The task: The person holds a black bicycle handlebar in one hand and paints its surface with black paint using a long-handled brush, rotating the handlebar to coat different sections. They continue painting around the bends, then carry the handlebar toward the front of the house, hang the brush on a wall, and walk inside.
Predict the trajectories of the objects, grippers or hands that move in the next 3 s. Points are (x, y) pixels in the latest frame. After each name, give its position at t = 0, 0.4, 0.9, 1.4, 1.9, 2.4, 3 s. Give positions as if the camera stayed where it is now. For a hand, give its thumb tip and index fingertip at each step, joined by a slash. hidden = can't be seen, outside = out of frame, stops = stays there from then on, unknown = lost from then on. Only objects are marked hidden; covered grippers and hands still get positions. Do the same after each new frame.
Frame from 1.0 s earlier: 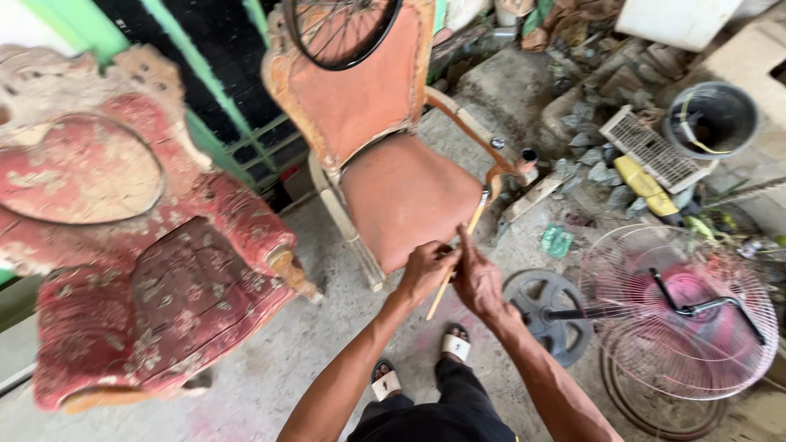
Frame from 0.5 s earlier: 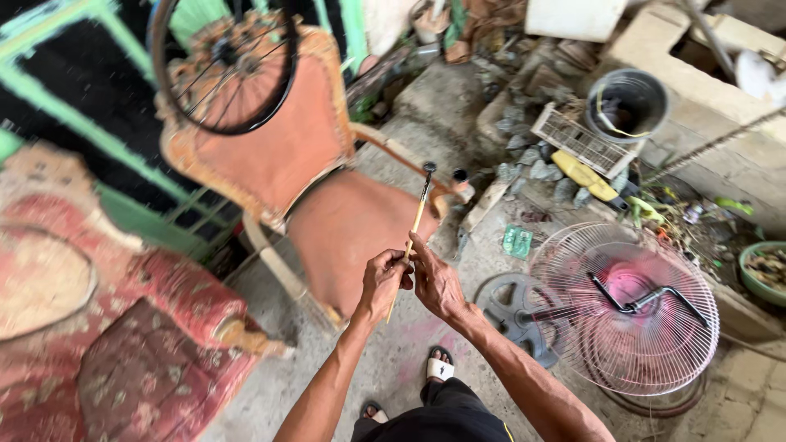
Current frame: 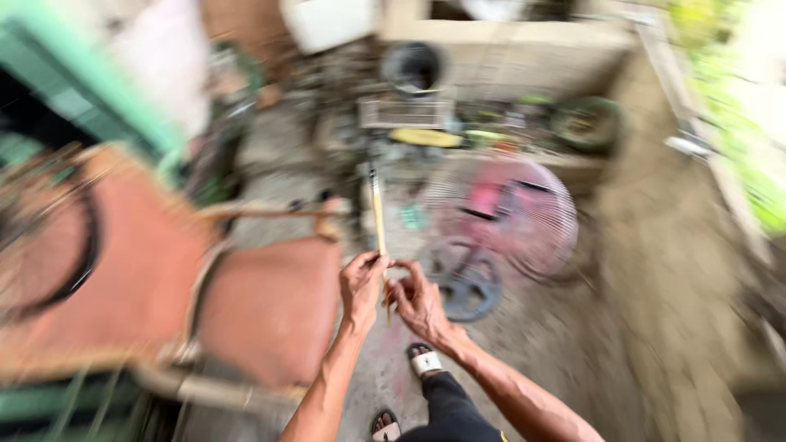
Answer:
long-handled wooden paintbrush: (381, 239) (601, 302) outside outside outside outside hidden
left hand: (386, 254)/(387, 251) (572, 326)/(576, 327) outside outside outside outside outside
right hand: (393, 282)/(394, 266) (570, 369)/(559, 368) outside outside outside outside outside

